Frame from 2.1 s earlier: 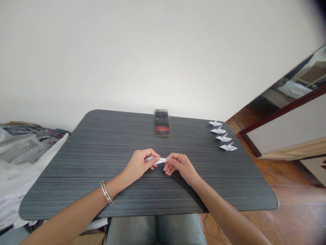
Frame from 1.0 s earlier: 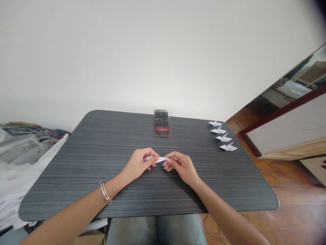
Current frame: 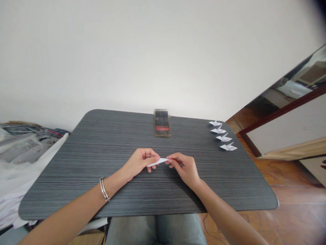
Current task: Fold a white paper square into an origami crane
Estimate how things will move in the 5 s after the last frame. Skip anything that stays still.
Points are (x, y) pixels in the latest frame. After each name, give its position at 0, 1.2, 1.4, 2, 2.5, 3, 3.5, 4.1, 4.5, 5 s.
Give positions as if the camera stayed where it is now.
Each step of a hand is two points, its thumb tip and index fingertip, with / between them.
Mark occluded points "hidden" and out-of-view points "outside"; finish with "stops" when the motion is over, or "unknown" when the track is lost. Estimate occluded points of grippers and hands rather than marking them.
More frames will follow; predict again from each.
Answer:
right hand: (169, 159)/(165, 160) (166, 159)/(166, 162) (166, 159)/(167, 163) (166, 158)/(167, 167) (166, 159)/(167, 166) (163, 160)/(166, 166) (165, 159)/(167, 165) (162, 161)/(164, 166) stops

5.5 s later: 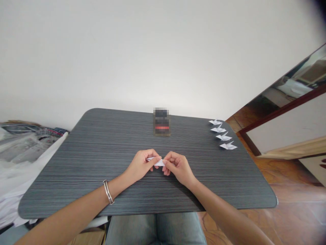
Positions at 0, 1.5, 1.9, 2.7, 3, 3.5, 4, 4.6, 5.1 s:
folded white origami paper: (159, 163) (159, 158) (159, 157) (160, 154) (160, 155) (160, 158) stops
left hand: (162, 159)/(160, 163) (161, 156)/(158, 160) (158, 152)/(155, 159) (157, 150)/(154, 157) (157, 150)/(154, 156) (162, 157)/(159, 160) stops
right hand: (161, 161)/(165, 165) (164, 158)/(167, 162) (167, 155)/(169, 160) (168, 158)/(167, 153) (169, 158)/(168, 154) (166, 159)/(167, 157) (167, 158)/(166, 157) (167, 158)/(165, 157) (165, 157)/(165, 161)

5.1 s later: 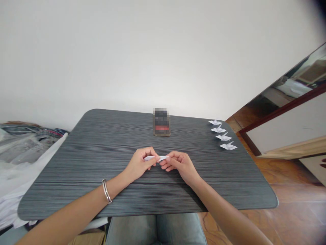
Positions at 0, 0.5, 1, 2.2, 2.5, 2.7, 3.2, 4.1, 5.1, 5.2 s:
left hand: (160, 158)/(157, 161) (160, 158)/(157, 161) (160, 156)/(156, 160) (162, 162)/(161, 165) (159, 159)/(161, 160) (158, 158)/(161, 159) (157, 157)/(162, 157) stops

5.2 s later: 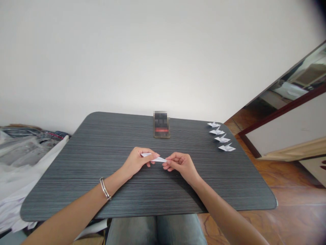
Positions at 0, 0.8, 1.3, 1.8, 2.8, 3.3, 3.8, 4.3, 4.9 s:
folded white origami paper: (156, 159) (157, 157) (158, 156) (158, 156) (157, 158) (157, 160) (158, 159) (158, 162) (158, 165)
left hand: (158, 155)/(159, 158) (159, 155)/(160, 156) (159, 160)/(161, 159) (158, 160)/(161, 160) (160, 160)/(161, 159) (160, 162)/(162, 161) (160, 157)/(160, 159) (161, 161)/(159, 165) (162, 162)/(159, 169)
right hand: (166, 161)/(166, 161) (169, 158)/(167, 158) (168, 157)/(168, 162) (169, 156)/(169, 162) (168, 156)/(169, 162) (165, 159)/(167, 165) (166, 160)/(168, 166) (163, 163)/(166, 168) (161, 163)/(163, 171)

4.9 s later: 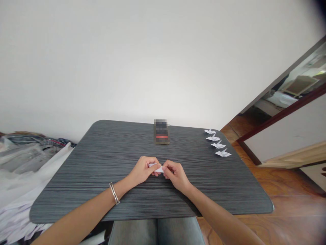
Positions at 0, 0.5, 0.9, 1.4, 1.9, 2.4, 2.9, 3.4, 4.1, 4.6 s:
folded white origami paper: (159, 169) (161, 161) (163, 159) (166, 155) (169, 154) (169, 153) (169, 154) (170, 153) (171, 155) (172, 157)
left hand: (163, 166)/(160, 172) (162, 163)/(160, 155) (165, 154)/(165, 147) (166, 150)/(167, 146) (167, 156)/(169, 152) (167, 158)/(168, 149) (168, 159)/(170, 151) (169, 158)/(170, 151) (169, 157)/(170, 156) (169, 159)/(170, 157)
right hand: (162, 166)/(164, 174) (166, 163)/(167, 170) (166, 154)/(170, 154) (168, 153)/(170, 153) (172, 151)/(171, 150) (172, 156)/(171, 149) (171, 156)/(172, 151) (171, 156)/(171, 155) (172, 158)/(171, 157) (174, 158)/(173, 159)

